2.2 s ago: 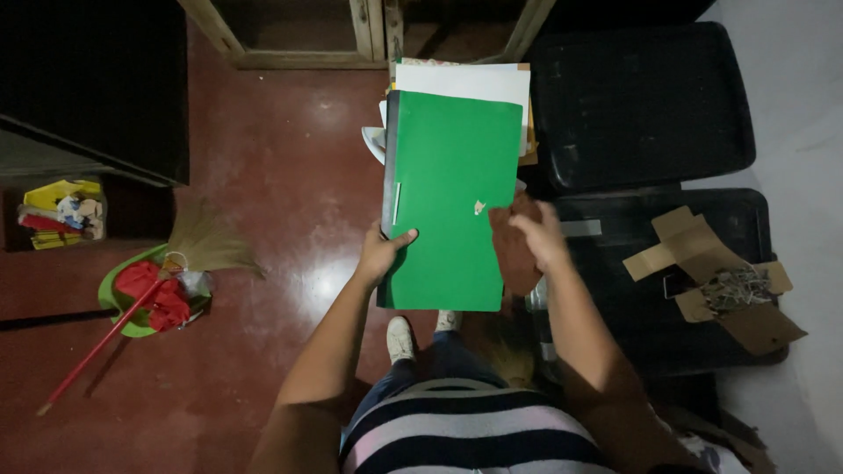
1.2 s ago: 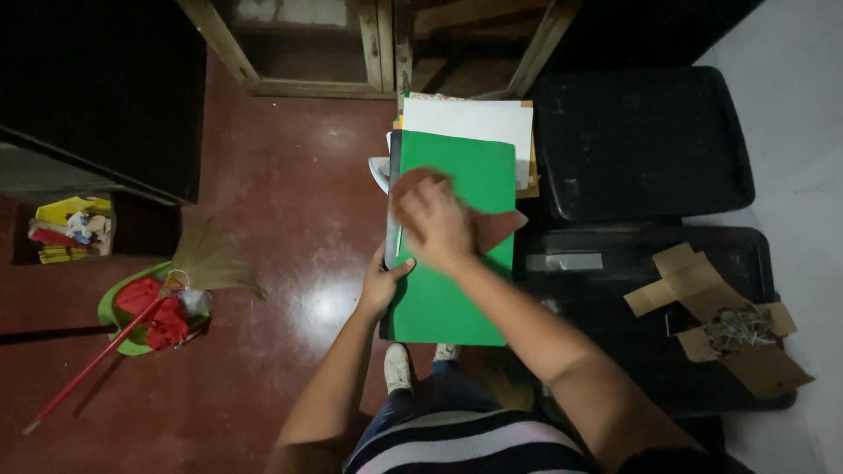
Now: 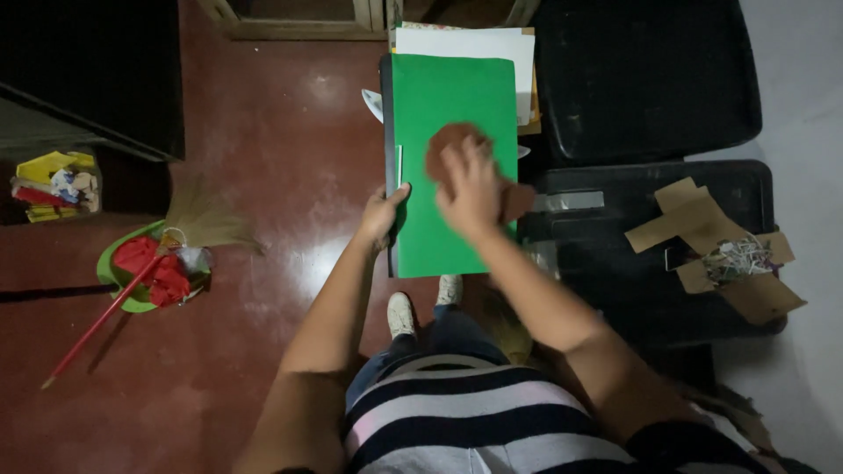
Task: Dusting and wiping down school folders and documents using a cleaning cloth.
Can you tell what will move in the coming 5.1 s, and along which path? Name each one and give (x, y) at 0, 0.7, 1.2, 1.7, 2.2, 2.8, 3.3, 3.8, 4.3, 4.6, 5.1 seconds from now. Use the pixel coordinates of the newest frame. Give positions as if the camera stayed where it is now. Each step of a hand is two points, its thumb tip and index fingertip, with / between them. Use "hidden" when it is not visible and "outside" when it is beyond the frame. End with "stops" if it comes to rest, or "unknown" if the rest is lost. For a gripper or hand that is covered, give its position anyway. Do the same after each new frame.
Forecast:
green folder with documents: (453, 166) (462, 175) (454, 157) (448, 160) (460, 162) (473, 166) (428, 151) (425, 133) (430, 123) (438, 133) (443, 136)
brown cleaning cloth: (466, 162) (443, 199) (468, 160) (445, 143) (434, 163) (427, 169) (454, 137) (416, 183) (413, 207) (385, 200) (407, 203)
left hand: (414, 183)/(406, 183) (380, 169)/(405, 184) (421, 205)/(410, 187) (422, 203)/(409, 187) (420, 201)/(408, 197) (417, 207)/(408, 197) (404, 179)/(386, 180) (385, 173)/(373, 166) (396, 163)/(385, 164) (394, 163)/(384, 173) (414, 187)/(397, 183)
right hand: (441, 185)/(445, 149) (422, 227)/(404, 204) (454, 190)/(447, 154) (428, 169)/(419, 130) (413, 191)/(388, 171) (415, 188)/(402, 173) (455, 173)/(446, 135) (416, 215)/(398, 189) (418, 250)/(398, 224) (384, 233)/(368, 210) (374, 227)/(367, 218)

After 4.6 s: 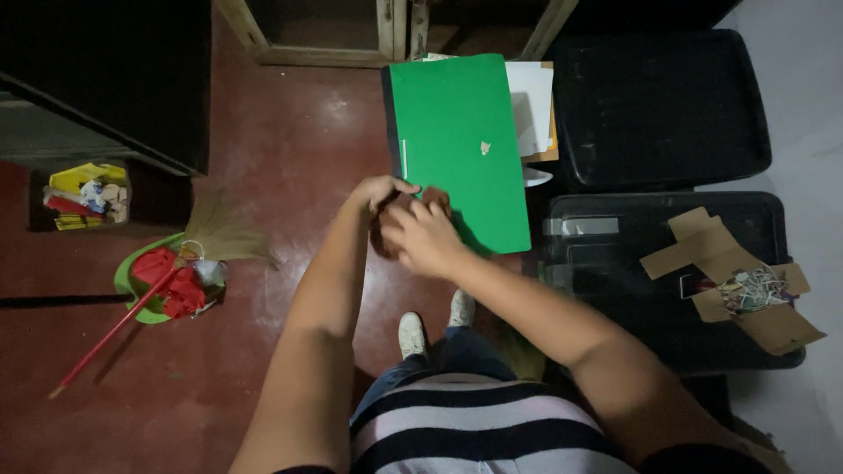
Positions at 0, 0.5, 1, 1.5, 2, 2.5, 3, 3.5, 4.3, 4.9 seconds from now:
brown cleaning cloth: (406, 222) (427, 226) (497, 173) (496, 147) (499, 152) (501, 158) (477, 176) (455, 126) (487, 148) (470, 196)
left hand: (414, 185)/(402, 194) (431, 208)/(413, 203) (425, 180)/(393, 167) (421, 176)/(395, 141) (421, 177)/(393, 144) (425, 174)/(398, 141) (431, 178)/(399, 145) (422, 184)/(403, 182) (422, 172)/(392, 171) (420, 174)/(388, 160)
right hand: (403, 255)/(388, 232) (393, 249)/(387, 239) (475, 211)/(491, 164) (479, 184)/(506, 138) (481, 189)/(492, 151) (483, 193)/(495, 154) (466, 214)/(469, 174) (441, 159)/(437, 119) (474, 187)/(490, 139) (467, 231)/(477, 187)

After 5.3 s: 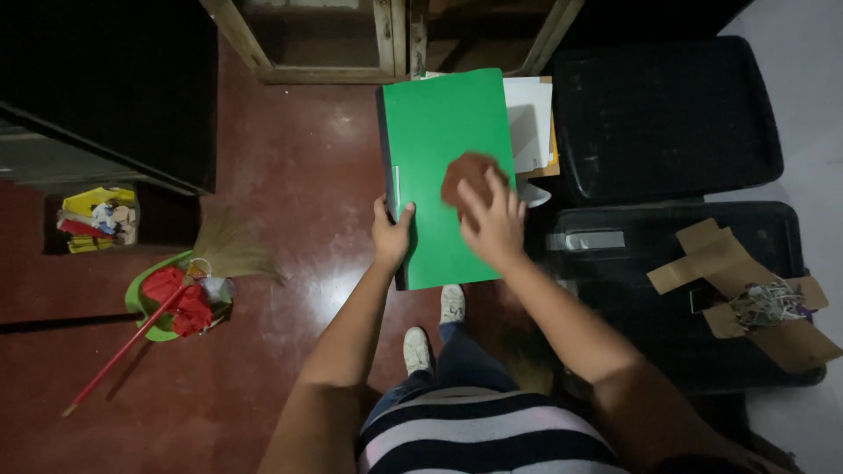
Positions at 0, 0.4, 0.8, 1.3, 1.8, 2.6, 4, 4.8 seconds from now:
green folder with documents: (449, 180) (450, 184) (453, 190) (453, 178) (460, 131) (466, 213) (465, 198) (458, 212)
brown cleaning cloth: (470, 183) (433, 226) (510, 156) (451, 157) (471, 186) hidden (497, 159) (481, 159)
left hand: (413, 202)/(389, 191) (407, 208)/(389, 200) (420, 216)/(403, 209) (440, 223)/(415, 192) (431, 175)/(436, 163) (421, 234)/(411, 223) (434, 238)/(406, 201) (426, 244)/(397, 208)
right hand: (465, 219)/(460, 185) (431, 263)/(412, 234) (490, 188)/(502, 149) (429, 176)/(457, 134) (439, 127)/(472, 116) (519, 224)/(510, 210) (477, 195)/(487, 154) (466, 187)/(471, 151)

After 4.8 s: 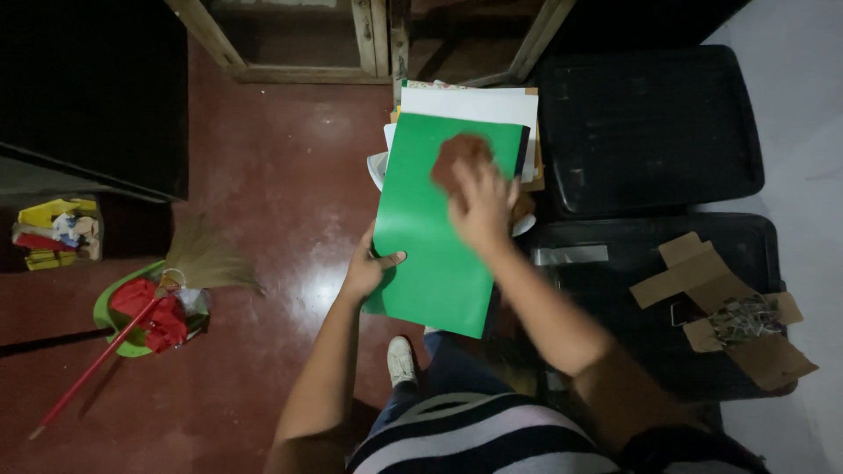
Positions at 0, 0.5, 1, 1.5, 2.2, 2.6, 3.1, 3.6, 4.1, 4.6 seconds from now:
green folder with documents: (444, 221) (441, 213) (443, 200) (445, 204) (445, 228) (448, 239) (431, 222) (413, 184) (413, 182) (413, 189)
brown cleaning cloth: (466, 167) (485, 159) (442, 240) (430, 238) (441, 136) (451, 222) (446, 210) (440, 188) (445, 184) (455, 171)
left hand: (412, 255)/(382, 218) (399, 232)/(392, 223) (391, 219)/(390, 214) (391, 230)/(396, 225) (412, 269)/(399, 243) (417, 270)/(409, 242) (427, 255)/(413, 231) (428, 232)/(410, 204) (417, 219)/(412, 202) (402, 220)/(395, 201)
right hand: (452, 196)/(456, 159) (462, 183)/(478, 145) (432, 267)/(411, 240) (420, 270)/(399, 239) (419, 158)/(411, 126) (435, 254)/(435, 213) (428, 235)/(456, 189) (400, 193)/(449, 151) (415, 194)/(449, 152) (444, 198)/(458, 160)

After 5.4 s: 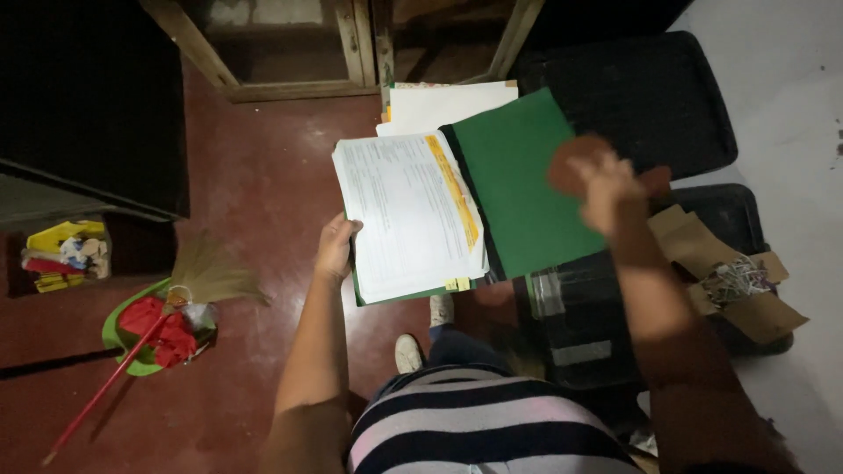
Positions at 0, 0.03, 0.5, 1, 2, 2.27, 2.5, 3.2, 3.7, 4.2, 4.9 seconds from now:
green folder with documents: (464, 204) (464, 203) (457, 197) (452, 197) (457, 200) (454, 197) (459, 195) (456, 198) (456, 200) (454, 191) (451, 190)
brown cleaning cloth: (590, 169) (585, 177) (432, 221) (403, 201) (478, 165) (466, 138) (481, 185) (445, 191) (446, 166) (430, 162) (494, 169)
left hand: (359, 224)/(361, 212) (360, 223)/(362, 214) (358, 226)/(351, 206) (357, 231)/(345, 207) (370, 216)/(349, 195) (368, 211)/(346, 193) (368, 207)/(346, 193) (369, 213)/(347, 199) (370, 213)/(347, 198) (369, 216)/(356, 206) (368, 212)/(350, 207)
right hand: (583, 204)/(572, 159) (578, 209)/(565, 167) (417, 250)/(394, 230) (382, 230)/(362, 194) (469, 175)/(470, 145) (462, 145)/(461, 120) (478, 212)/(474, 189) (421, 201)/(430, 180) (429, 200)/(419, 173) (414, 189)/(404, 172) (484, 191)/(531, 159)

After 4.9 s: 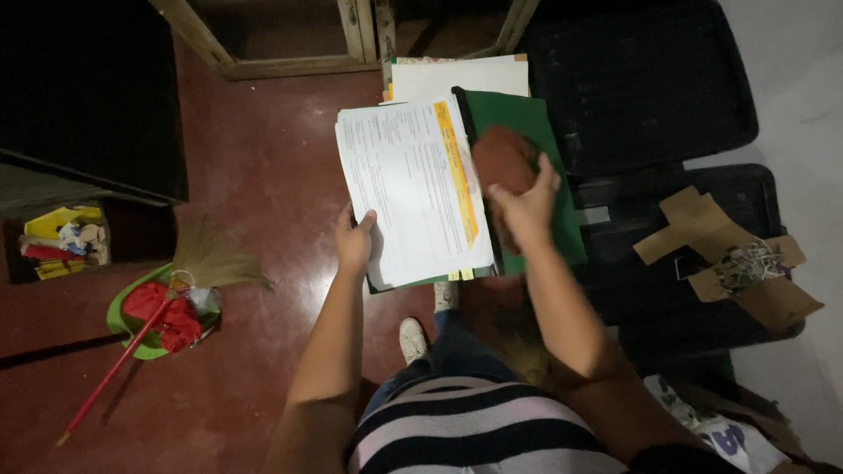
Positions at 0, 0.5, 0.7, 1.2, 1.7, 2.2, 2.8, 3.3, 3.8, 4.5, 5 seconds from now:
green folder with documents: (458, 188) (461, 194) (460, 195) (472, 184) (424, 187) (418, 188) (417, 205) (455, 155) (438, 211) (444, 208) (401, 169)
brown cleaning cloth: (504, 169) (519, 216) (533, 232) (520, 224) (440, 284) (456, 221) (454, 238) (460, 238) hidden hidden hidden
left hand: (374, 211)/(355, 204) (376, 209)/(357, 204) (375, 208)/(355, 202) (377, 206)/(355, 201) (380, 208)/(364, 204) (378, 213)/(367, 211) (403, 223)/(384, 212) (441, 218)/(436, 192) (482, 283)/(457, 246) (396, 248)/(387, 224) (364, 231)/(343, 218)
right hand: (493, 191)/(542, 158) (503, 214)/(531, 210) (520, 225)/(556, 230) (500, 252)/(533, 244) (460, 309)/(453, 269) (481, 192)/(483, 184) (478, 217)/(500, 177) (453, 185)/(450, 180) (467, 229)/(465, 232) (492, 236)/(484, 206) (475, 221)/(478, 208)

